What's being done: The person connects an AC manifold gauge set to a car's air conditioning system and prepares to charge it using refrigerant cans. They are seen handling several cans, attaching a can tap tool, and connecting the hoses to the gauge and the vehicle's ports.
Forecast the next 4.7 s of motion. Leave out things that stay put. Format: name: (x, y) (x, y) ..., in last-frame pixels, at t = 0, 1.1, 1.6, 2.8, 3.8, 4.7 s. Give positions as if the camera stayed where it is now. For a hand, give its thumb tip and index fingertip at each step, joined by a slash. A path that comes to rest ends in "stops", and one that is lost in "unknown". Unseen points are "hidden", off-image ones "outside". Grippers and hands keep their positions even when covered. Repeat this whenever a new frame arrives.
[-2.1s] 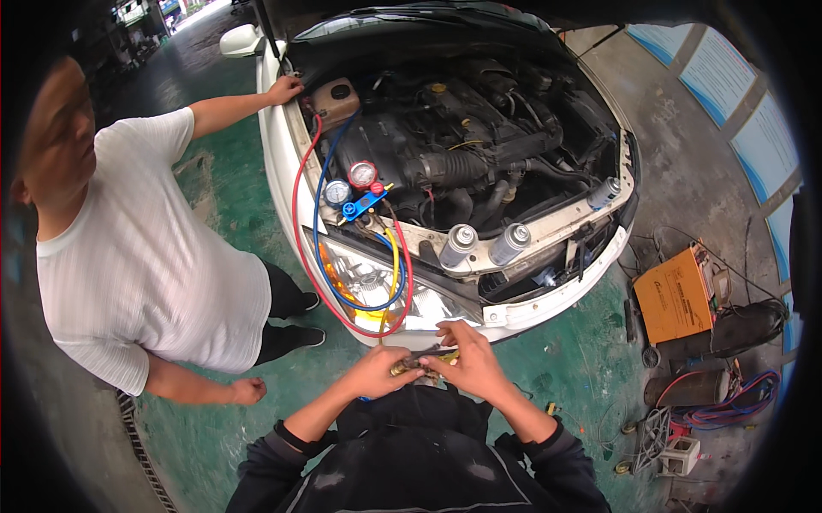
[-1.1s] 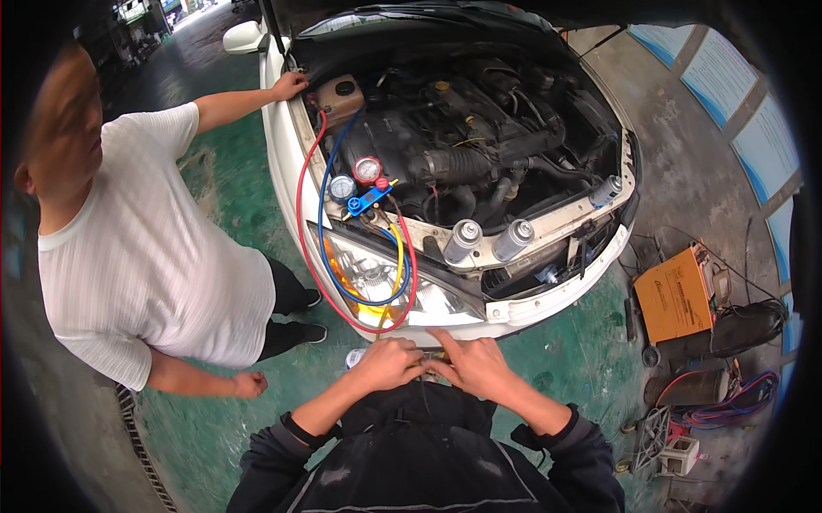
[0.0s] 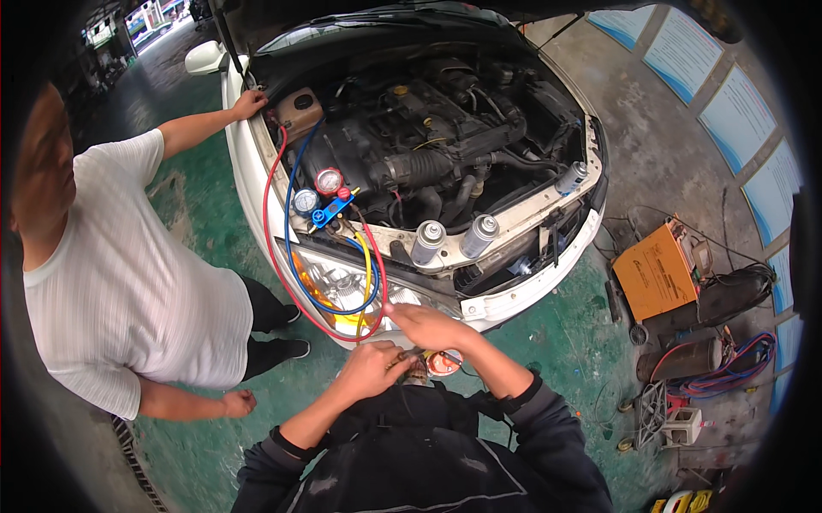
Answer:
metal can tap tool: (411, 358) hidden hidden (390, 330) hidden (393, 324)
yellow charging hose: (367, 287) (366, 285) (366, 269) (371, 283) (370, 267) (375, 265)
left hand: (408, 362)/(402, 359) (395, 351)/(392, 345) (395, 356)/(394, 340) (387, 344)/(378, 344) (407, 347)/(403, 337) (401, 326)/(393, 323)
right hand: (385, 321)/(389, 317) (370, 335)/(382, 282) (345, 346)/(352, 300) (412, 297)/(397, 281) (346, 309)/(376, 307) (367, 289)/(371, 303)

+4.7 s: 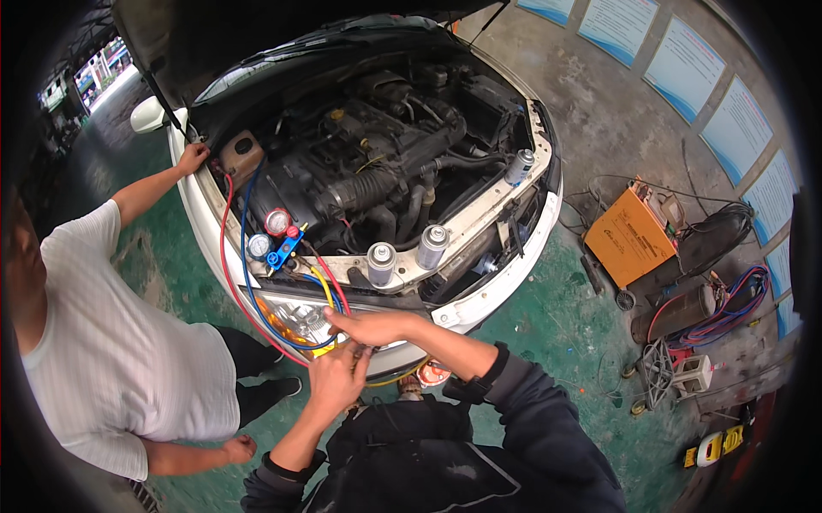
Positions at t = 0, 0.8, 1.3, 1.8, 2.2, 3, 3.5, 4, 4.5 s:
metal can tap tool: (358, 351) (357, 359) (368, 362) (379, 365) (387, 367) (349, 370) (348, 368) (356, 361) (354, 363)
yellow charging hose: (329, 299) (329, 308) (331, 304) (327, 313) (328, 297) (327, 312) (332, 314) (338, 317) (333, 299)
left hand: (367, 352)/(359, 350) (364, 360)/(353, 360) (380, 370)/(372, 360) (378, 371)/(371, 367) (379, 376)/(374, 367) (357, 368)/(352, 364) (357, 371)/(353, 362) (363, 367)/(360, 363) (364, 365)/(357, 364)
right hand: (324, 324)/(336, 334) (334, 317)/(332, 337) (306, 329)/(305, 326) (303, 354)/(297, 340) (328, 309)/(323, 312) (340, 347)/(341, 306) (343, 347)/(350, 304) (339, 323)/(333, 283) (329, 314)/(328, 303)

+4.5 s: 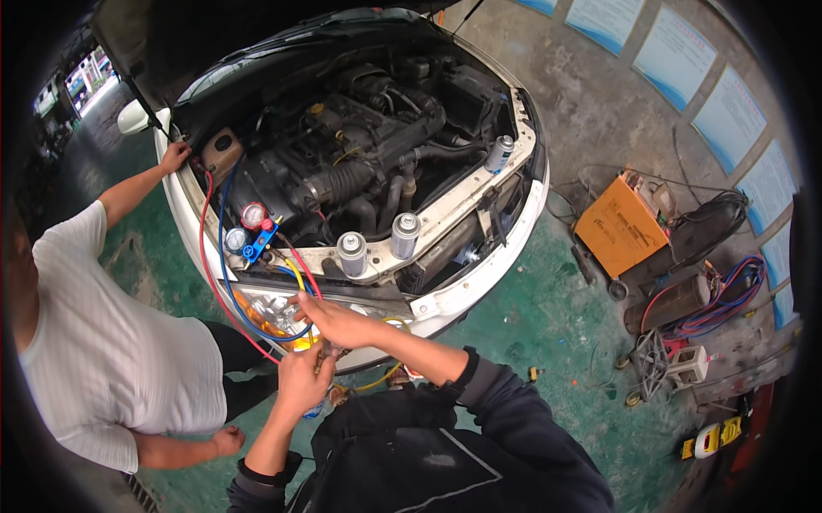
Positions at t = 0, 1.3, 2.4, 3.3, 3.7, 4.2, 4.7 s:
metal can tap tool: (325, 354) hidden (298, 351) hidden hidden hidden (344, 357)
yellow charging hose: (303, 290) (386, 320) (387, 319) (297, 302) stops
left hand: (334, 356)/(328, 355) (330, 364)/(323, 350) (298, 342)/(304, 354) (344, 366)/(333, 352) (340, 367)/(331, 366) (344, 369)/(340, 360) (357, 365)/(347, 367)
right hand: (295, 304)/(299, 294) (277, 378)/(275, 327) (317, 364)/(328, 356) (285, 339)/(301, 329) (306, 350)/(306, 328) (328, 379)/(293, 370) (368, 349)/(346, 344)

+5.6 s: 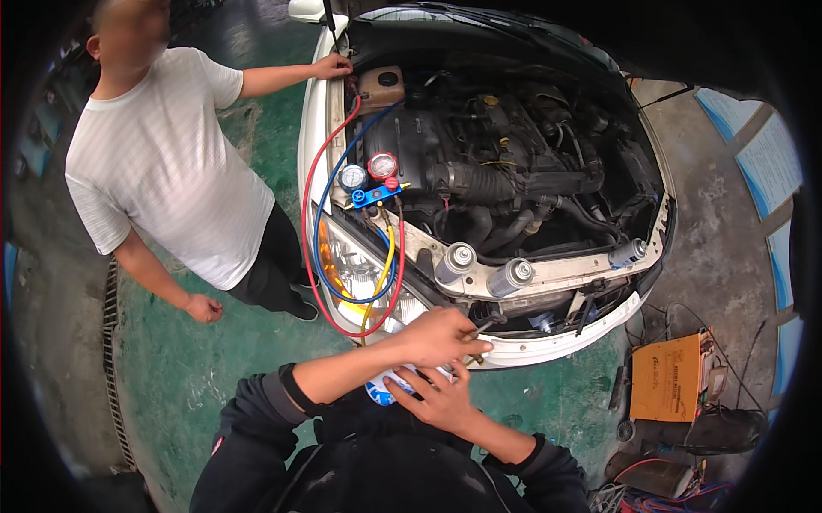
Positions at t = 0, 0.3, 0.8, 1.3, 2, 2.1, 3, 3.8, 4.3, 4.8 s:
blue and white refrigerant can: (403, 382) (463, 375) (639, 342) (611, 282) (599, 274) stops
metal can tap tool: (477, 336) (532, 335) (600, 340) (572, 292) (562, 286) stops
yellow charging hose: (381, 290) (377, 278) (443, 359) (457, 356) (466, 352) stops
left hand: (487, 349)/(456, 349) (541, 339)/(516, 346) (373, 208)/(357, 207) (384, 212)/(354, 200) (383, 214)/(354, 203) (382, 217)/(352, 207) (383, 215)/(354, 205) (369, 205)/(352, 205) (371, 204)/(350, 210) (368, 199)/(351, 213)
right hand: (404, 391)/(389, 383) (453, 372)/(447, 366) (634, 334)/(661, 336) (609, 276)/(630, 272) (596, 269)/(614, 262) (592, 271)/(610, 263) (594, 270)/(610, 266) stops

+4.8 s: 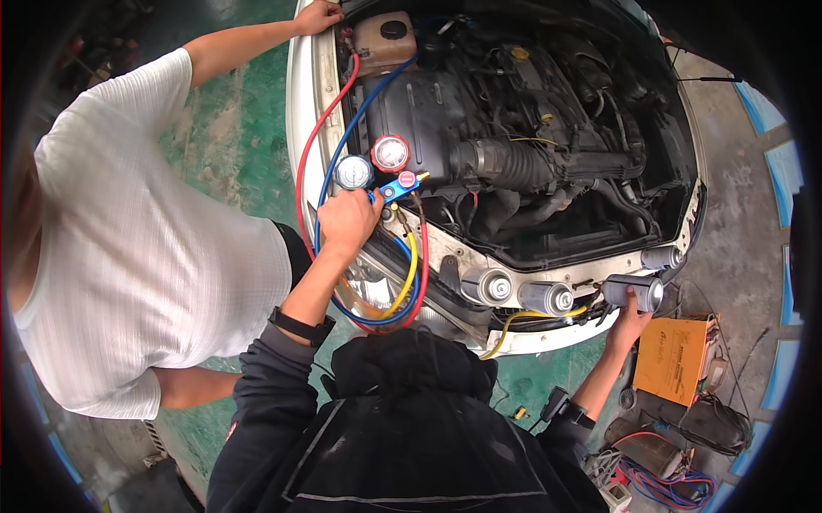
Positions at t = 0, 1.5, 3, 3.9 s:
yellow charging hose: (489, 354) (498, 347) stops
left hand: (378, 191)/(357, 207) (379, 186)/(353, 204) (379, 201)/(347, 210) (373, 207)/(354, 203)

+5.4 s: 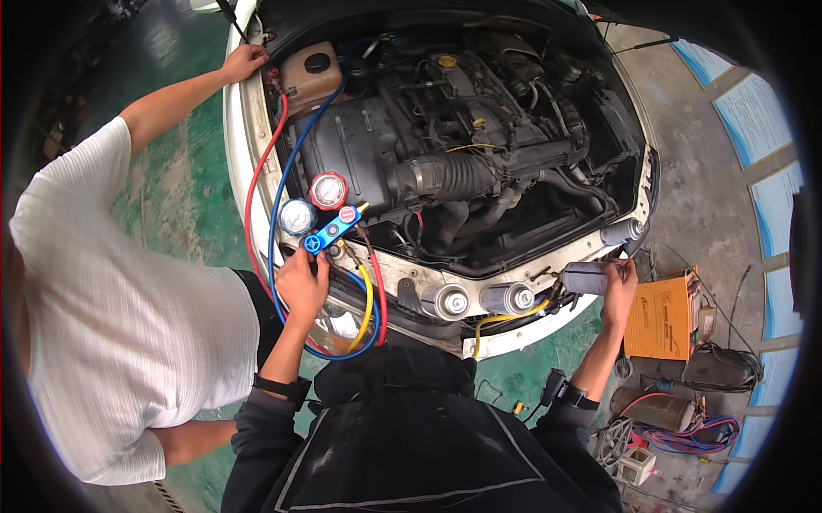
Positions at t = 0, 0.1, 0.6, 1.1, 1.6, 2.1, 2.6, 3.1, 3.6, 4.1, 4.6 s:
yellow charging hose: (475, 353) (476, 355) (477, 355) (480, 356) (477, 354) (478, 354) (476, 355) (475, 353) (469, 368) (451, 382) (449, 384)
left hand: (320, 254)/(309, 261) (321, 255)/(311, 261) (319, 255)/(310, 262) (318, 254)/(309, 260) (316, 255)/(309, 262) (317, 255)/(309, 262) (322, 257)/(314, 263) (315, 257)/(309, 259) (311, 255)/(307, 261) (342, 285)/(307, 265) unknown
right hand: (608, 266)/(612, 264) (611, 269)/(613, 266) (612, 269)/(615, 269) (610, 261)/(614, 265) (609, 261)/(614, 266) (613, 265)/(618, 271) (617, 266)/(620, 271) (616, 263)/(619, 268) (610, 252)/(618, 255) stops

